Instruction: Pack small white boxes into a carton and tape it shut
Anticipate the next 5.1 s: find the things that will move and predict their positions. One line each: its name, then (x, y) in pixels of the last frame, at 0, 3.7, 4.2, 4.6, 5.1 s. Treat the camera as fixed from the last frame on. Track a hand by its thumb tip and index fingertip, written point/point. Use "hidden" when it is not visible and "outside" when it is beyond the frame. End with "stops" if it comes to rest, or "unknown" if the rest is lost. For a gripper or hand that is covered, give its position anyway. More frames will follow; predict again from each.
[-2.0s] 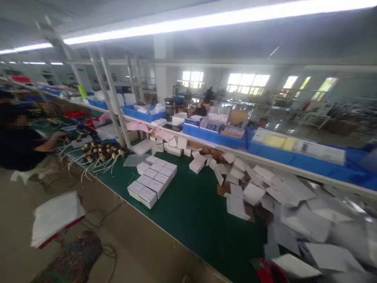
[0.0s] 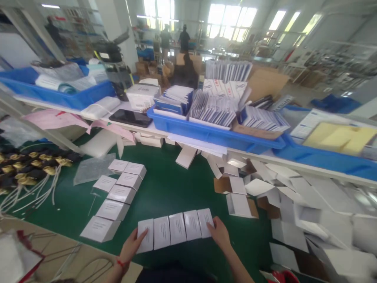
row of five small white boxes: (176, 229) hidden hidden outside hidden

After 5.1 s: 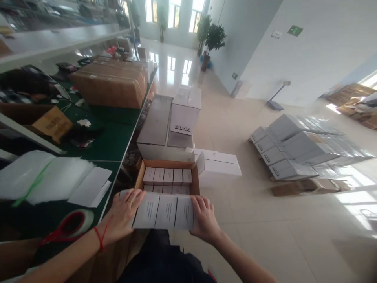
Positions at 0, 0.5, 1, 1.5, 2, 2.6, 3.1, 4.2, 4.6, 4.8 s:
row of five small white boxes: (165, 211) (172, 182) (169, 185) (169, 190) (169, 189) (169, 189) (169, 193) stops
left hand: (137, 217)/(144, 194) (151, 182)/(157, 168) (150, 190)/(156, 176) (149, 193)/(155, 179) (150, 193)/(155, 179) (151, 195)/(157, 180) (150, 195)/(150, 196) (164, 192)/(159, 188) (163, 190)/(157, 187) (161, 188)/(158, 186)
right hand: (195, 229)/(191, 199) (190, 192)/(189, 173) (187, 194)/(183, 176) (185, 200)/(183, 182) (186, 191)/(184, 179) (177, 191)/(176, 183) (158, 196)/(157, 194) unknown

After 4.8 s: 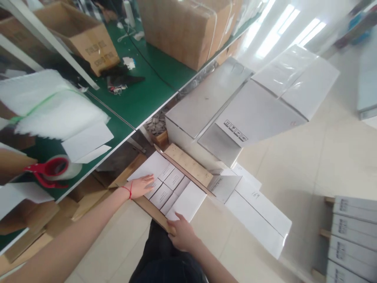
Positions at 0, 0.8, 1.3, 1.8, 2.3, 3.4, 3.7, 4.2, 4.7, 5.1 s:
white cardboard carton: (166, 191) (172, 193) (172, 220) (169, 223) (170, 221) (165, 222) (163, 219) (169, 217) (163, 222) (162, 225)
left hand: (153, 187)/(155, 180) (139, 180)/(139, 179) (133, 248)/(134, 246) (151, 216)/(146, 205) (161, 239)/(156, 224) (131, 217)/(127, 224) (132, 217)/(127, 224) (132, 220)/(134, 221) unknown
right hand: (170, 238)/(167, 224) (187, 211)/(195, 211) (194, 213)/(197, 201) (193, 213)/(198, 202) (198, 212)/(204, 204) unknown

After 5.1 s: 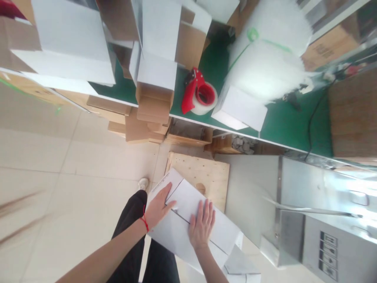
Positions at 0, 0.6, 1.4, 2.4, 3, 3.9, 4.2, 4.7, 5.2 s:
red tape dispenser: (199, 94) (199, 94) (206, 205) (197, 248) (196, 245) (190, 237) (189, 236) (191, 240) (190, 244)
left hand: (172, 198)/(171, 184) (172, 198)/(172, 184) (174, 198)/(172, 185) (182, 233)/(186, 240) (183, 226)/(181, 217) (178, 208)/(175, 214) (174, 204)/(171, 210) (179, 208)/(173, 213) (158, 186)/(154, 193)
right hand: (194, 214)/(202, 202) (200, 110)/(208, 108) (199, 214)/(200, 209) (196, 261)/(194, 250) (196, 259)/(195, 248) (190, 252)/(191, 245) (190, 251)/(193, 246) (190, 258)/(191, 248) (188, 257)/(190, 252)

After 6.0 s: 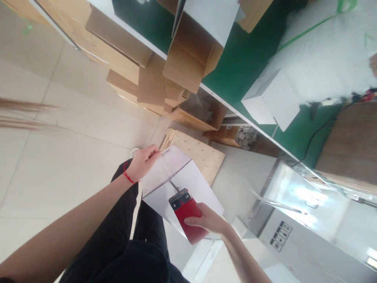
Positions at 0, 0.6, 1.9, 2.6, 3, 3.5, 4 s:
red tape dispenser: (188, 215) (186, 217) hidden (187, 215) (209, 235) (225, 246) (230, 252)
left hand: (160, 152)/(156, 158) (143, 132)/(140, 135) (153, 157)/(155, 154) (164, 195)/(182, 179) (179, 205)/(189, 188) (194, 222)/(201, 204) (205, 235)/(215, 214)
right hand: (185, 224)/(187, 223) (180, 215)/(186, 223) unknown

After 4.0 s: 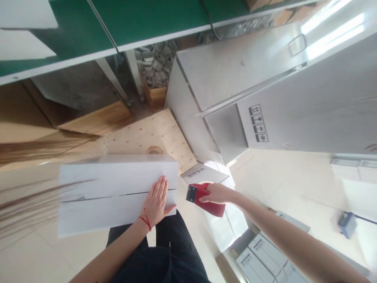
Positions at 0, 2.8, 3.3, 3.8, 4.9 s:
white cardboard carton: (121, 194) hidden hidden (134, 198) (108, 207)
red tape dispenser: (206, 198) (193, 207) (184, 214) (168, 153) (165, 192)
right hand: (200, 200)/(207, 200) (188, 203)/(187, 208) (183, 206)/(184, 206) (164, 153)/(167, 153) (158, 194)/(167, 196)

